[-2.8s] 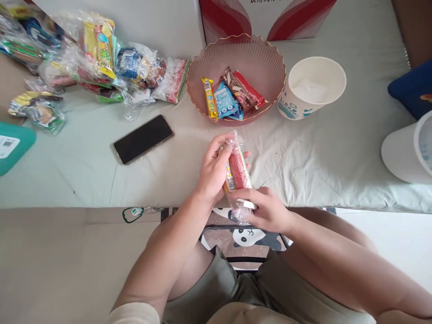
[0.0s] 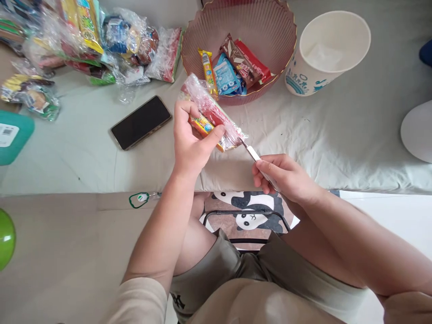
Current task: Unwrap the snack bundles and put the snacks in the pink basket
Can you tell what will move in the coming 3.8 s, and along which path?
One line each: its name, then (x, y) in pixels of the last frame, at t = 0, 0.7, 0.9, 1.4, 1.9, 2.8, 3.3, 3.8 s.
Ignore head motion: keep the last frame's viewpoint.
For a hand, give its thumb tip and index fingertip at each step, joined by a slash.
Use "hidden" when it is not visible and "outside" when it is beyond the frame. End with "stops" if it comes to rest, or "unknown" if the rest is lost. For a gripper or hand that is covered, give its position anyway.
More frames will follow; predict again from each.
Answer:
white utility knife: (258, 160) (295, 139) stops
bunch of yellow, red and green snack bars: (211, 121) (241, 145) (243, 142) (245, 166) (250, 145) (259, 146) (260, 149) hidden
clear plastic wrap: (213, 115) (245, 145) (248, 140) (250, 169) (256, 148) (259, 151) (249, 150) (242, 155)
left hand: (227, 125)/(201, 113) (244, 141)/(231, 120) (253, 143)/(234, 109) (264, 166)/(260, 148) (260, 139)/(247, 131) (257, 122)/(230, 144) (241, 123)/(224, 140) (237, 107)/(225, 126)
right hand: (248, 165)/(254, 179) (268, 152)/(267, 137) (242, 184)/(246, 161) (264, 148)/(272, 128) (269, 142)/(269, 128) (273, 137)/(251, 145) (254, 156)/(254, 134) unknown

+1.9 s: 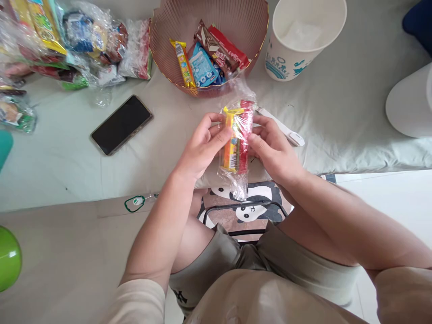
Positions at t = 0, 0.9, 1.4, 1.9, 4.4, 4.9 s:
bunch of yellow, red and green snack bars: (237, 138) (245, 138) (247, 141) hidden outside (207, 47)
clear plastic wrap: (238, 140) (238, 143) (230, 143) (222, 149) (152, 159) (111, 168)
left hand: (238, 130)/(228, 124) (226, 112)/(208, 139) (213, 115)/(201, 136) (206, 98)/(202, 120) outside/(41, 154) (1, 201)/(82, 196)
right hand: (248, 133)/(251, 119) (251, 127)/(233, 138) (236, 149)/(236, 126) unknown

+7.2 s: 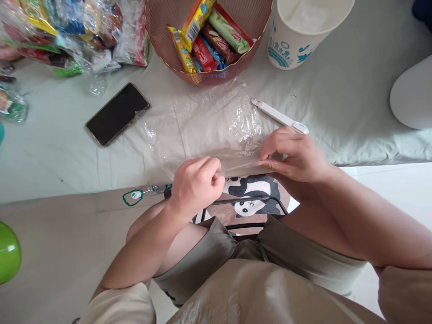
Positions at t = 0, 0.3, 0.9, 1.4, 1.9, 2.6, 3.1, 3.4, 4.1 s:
clear plastic wrap: (206, 133) (208, 133) (211, 138) (225, 147) (223, 143) (207, 147) (216, 149) (219, 150) (215, 149)
left hand: (209, 174)/(215, 178) (206, 174)/(209, 180) (218, 181)/(219, 169) (194, 181)/(200, 175) (209, 181)/(208, 181) (139, 188)/(156, 189) (140, 159)/(146, 171) (96, 167)/(151, 158) (159, 161)/(146, 139)
right hand: (257, 162)/(263, 164) (267, 163)/(274, 162) (256, 169)/(262, 171) (275, 139)/(281, 146) (274, 129)/(282, 135) (257, 139)/(269, 141) (286, 150)/(279, 125) (264, 136)/(275, 124) (256, 131)/(264, 120)

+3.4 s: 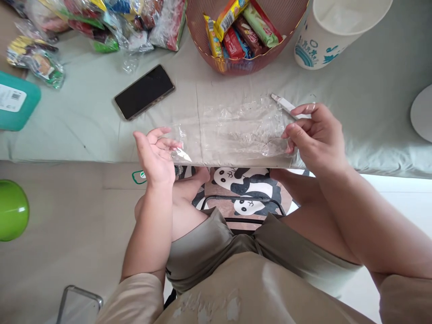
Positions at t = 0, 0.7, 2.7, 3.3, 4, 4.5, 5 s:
clear plastic wrap: (235, 133) (230, 135) (202, 130) (202, 132) (201, 135) (201, 133) (226, 137)
left hand: (126, 129)/(169, 135) (176, 138)/(166, 117) (167, 145)/(149, 126) (169, 144)/(156, 129) (195, 146)/(179, 123) (198, 160)/(188, 131) (207, 156)/(219, 144)
right hand: (280, 125)/(292, 117) (273, 120)/(281, 112) (254, 106)/(241, 106) (249, 112)/(240, 108) (227, 149)/(227, 120) (236, 138)/(227, 131) (250, 130)/(260, 84)

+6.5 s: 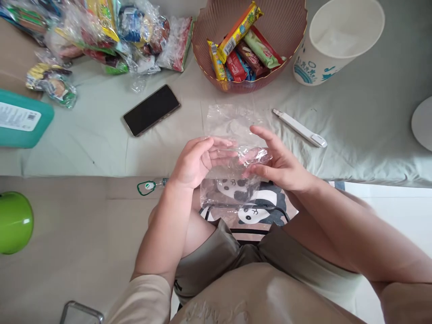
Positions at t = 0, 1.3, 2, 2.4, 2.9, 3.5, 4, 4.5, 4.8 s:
clear plastic wrap: (233, 157) (243, 154) (249, 149) (244, 149) (253, 183) (247, 149) (250, 161) (252, 163) (251, 158)
left hand: (217, 135)/(229, 144) (208, 122)/(229, 128) (233, 144)/(240, 148) (234, 152)/(234, 144) (236, 177)/(240, 164) (218, 123)/(213, 125) (235, 145)/(232, 144) (233, 154)/(237, 148) (234, 147)/(228, 150)
right hand: (250, 167)/(245, 128) (255, 152)/(265, 110) (259, 141)/(269, 105) (256, 143)/(268, 107) (248, 171)/(261, 174) (259, 134)/(267, 149) (256, 141)/(262, 143) (253, 139)/(263, 141) (259, 133)/(265, 138)

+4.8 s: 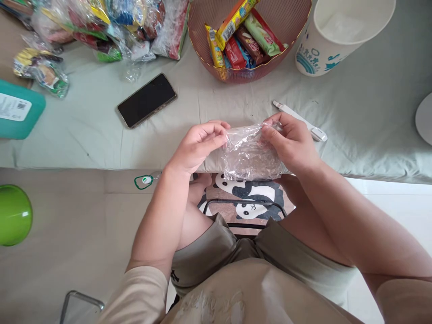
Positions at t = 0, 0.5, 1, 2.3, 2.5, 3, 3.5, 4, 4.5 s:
clear plastic wrap: (248, 151) (246, 152) (246, 153) (247, 130) (248, 125) (246, 114) (244, 96) (262, 128) (254, 127)
left hand: (230, 139)/(224, 142) (234, 139)/(230, 132) (217, 123)/(216, 108) (233, 135)/(224, 123) (235, 129)/(222, 122) (234, 127)/(232, 123) (239, 121)/(231, 120) (230, 110)/(243, 123) (235, 126)/(238, 127)
right hand: (256, 125)/(263, 131) (255, 126)/(261, 133) (255, 128)/(261, 132) (286, 105)/(279, 109) (291, 103)/(291, 100) (258, 128)/(264, 128) (269, 120)/(263, 120) (272, 126)/(276, 128) (266, 127)/(272, 127)

